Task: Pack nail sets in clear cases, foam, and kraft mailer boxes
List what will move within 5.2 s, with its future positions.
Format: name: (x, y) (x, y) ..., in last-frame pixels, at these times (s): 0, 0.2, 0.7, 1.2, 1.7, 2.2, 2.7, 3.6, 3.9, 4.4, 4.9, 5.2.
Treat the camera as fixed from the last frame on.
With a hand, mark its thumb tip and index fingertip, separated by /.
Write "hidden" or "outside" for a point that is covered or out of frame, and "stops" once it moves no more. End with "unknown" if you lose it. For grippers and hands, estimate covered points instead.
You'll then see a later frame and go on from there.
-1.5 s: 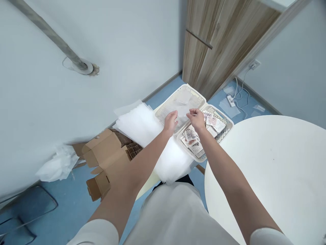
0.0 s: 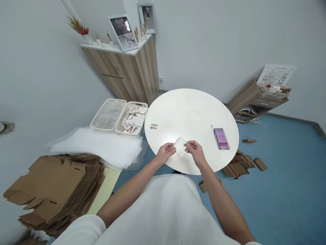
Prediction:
clear plastic hinged case: (180, 146) (186, 145) (192, 143) (193, 146) (195, 147) (196, 147) (196, 149) (195, 148) (195, 148) (194, 148) (189, 148) (188, 148)
left hand: (176, 151)/(175, 146) (182, 146)/(178, 141) (189, 141)/(184, 137) (191, 143)/(189, 139) (193, 156)/(192, 140) (194, 156)/(192, 141) (195, 158)/(192, 142) (194, 158)/(191, 142) (194, 158)/(191, 142) (193, 156)/(189, 142) (188, 156)/(184, 144) (185, 156)/(184, 146)
right hand: (187, 145)/(187, 144) (193, 147)/(194, 146) (199, 151)/(200, 143) (199, 155)/(196, 143) (200, 156)/(198, 145) (200, 157)/(199, 145) (201, 157)/(200, 147) (200, 158)/(199, 147) (201, 158)/(199, 147) (201, 143)/(198, 142) (195, 147)/(193, 143) (194, 153)/(193, 147)

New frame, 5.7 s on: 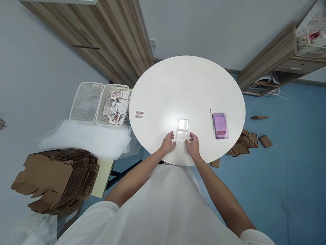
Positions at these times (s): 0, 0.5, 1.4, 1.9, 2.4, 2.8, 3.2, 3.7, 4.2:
white card of press-on nails: (140, 114) (140, 114) (141, 115) (141, 116) (156, 127) (178, 136) (183, 136) (182, 136) (180, 137)
left hand: (176, 143)/(174, 132) (139, 122)/(137, 113) (140, 120)/(139, 111) (139, 120)/(139, 112) (154, 132)/(156, 120) (174, 142)/(176, 130) (179, 143)/(180, 131) (179, 142)/(176, 130) (175, 141)/(177, 136)
right hand: (188, 140)/(190, 132) (150, 123)/(151, 116) (144, 120)/(146, 113) (144, 123)/(145, 112) (159, 134)/(164, 121) (181, 143)/(183, 131) (186, 143)/(187, 132) (186, 143)/(188, 130) (184, 143)/(186, 132)

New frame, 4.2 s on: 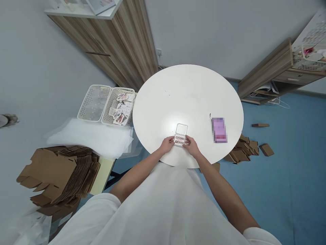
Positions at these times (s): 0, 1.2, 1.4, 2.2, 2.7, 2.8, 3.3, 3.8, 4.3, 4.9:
clear plastic hinged case: (180, 137) (180, 143) (180, 142) (188, 139) (187, 139) (186, 139) (176, 139) (146, 129) (141, 117) (140, 113)
white card of press-on nails: (179, 140) (179, 146) (180, 146) (188, 139) (187, 139) (186, 139) (176, 139) (146, 129) (141, 117) (140, 114)
left hand: (175, 143)/(177, 138) (173, 150)/(173, 144) (174, 148)/(174, 143) (182, 141)/(182, 138) (182, 144)/(181, 138) (182, 145)/(180, 139) (171, 143)/(171, 137) (145, 135)/(144, 128) (141, 124)/(138, 117) (140, 122)/(137, 114)
right hand: (183, 145)/(185, 135) (186, 140)/(185, 136) (187, 139)/(187, 135) (197, 137)/(194, 132) (193, 142)/(192, 138) (191, 143)/(191, 139) (179, 142)/(183, 139) (146, 134)/(152, 127) (139, 122)/(146, 116) (139, 119)/(147, 113)

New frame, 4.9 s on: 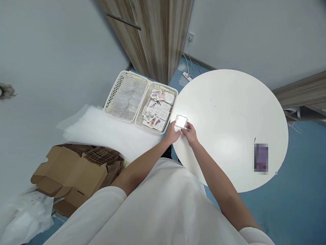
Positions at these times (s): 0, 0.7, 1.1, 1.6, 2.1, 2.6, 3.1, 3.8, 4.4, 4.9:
white foam sheet: (115, 133) (115, 133) (115, 133) (115, 133) (115, 133) (115, 133) (115, 135) (174, 142) (222, 152) (217, 151)
left hand: (179, 132)/(176, 121) (179, 136)/(175, 124) (175, 145)/(173, 136) (152, 164)/(150, 158) (144, 156)/(138, 144) (142, 159)/(138, 146) (141, 155)/(135, 147) unknown
right hand: (182, 129)/(187, 122) (182, 136)/(189, 126) (185, 146)/(188, 137) (164, 159)/(162, 154) (137, 150)/(137, 138) (134, 141)/(138, 129) (132, 138)/(132, 132) (211, 159)/(210, 156) (239, 182)/(241, 181) (227, 178)/(229, 176)

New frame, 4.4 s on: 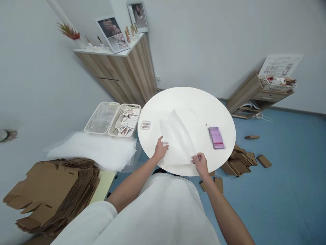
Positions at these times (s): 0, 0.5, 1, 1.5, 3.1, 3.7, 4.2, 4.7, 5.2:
clear plastic hinged case: (146, 125) (146, 125) (146, 125) (146, 125) (143, 124) (172, 136) (184, 145) (185, 146) (187, 147)
white card of press-on nails: (146, 125) (146, 125) (146, 125) (146, 125) (143, 124) (172, 136) (184, 145) (185, 147) (187, 148)
left hand: (168, 146)/(162, 137) (166, 149)/(161, 139) (169, 153)/(171, 145) (173, 154)/(174, 145) unknown
right hand: (193, 157)/(197, 157) (192, 161)/(195, 161) (191, 156)/(192, 149) (187, 151)/(188, 142) (146, 133)/(150, 127) (174, 148)/(177, 139) (187, 156)/(186, 147) (187, 158)/(185, 149) (186, 162)/(185, 161)

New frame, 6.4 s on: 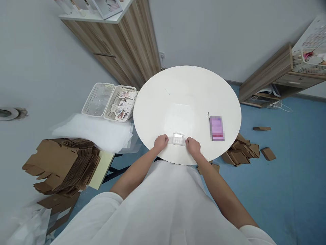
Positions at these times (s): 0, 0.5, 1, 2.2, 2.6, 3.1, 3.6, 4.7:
white foam sheet: (179, 127) (179, 126) (179, 128) (177, 132) stops
left hand: (167, 140)/(168, 140) (170, 142)/(175, 142) (174, 147)/(174, 142) (170, 140)/(170, 138) (168, 139)/(168, 136) (174, 148)/(177, 143) (173, 147)/(178, 143) (176, 148)/(181, 141)
right hand: (188, 141)/(187, 143) (185, 143)/(181, 142) (181, 147)/(181, 142) (184, 138)/(183, 137) (185, 138)/(183, 136) (190, 145)/(192, 139) (187, 143)/(189, 140) (187, 139)/(185, 134)

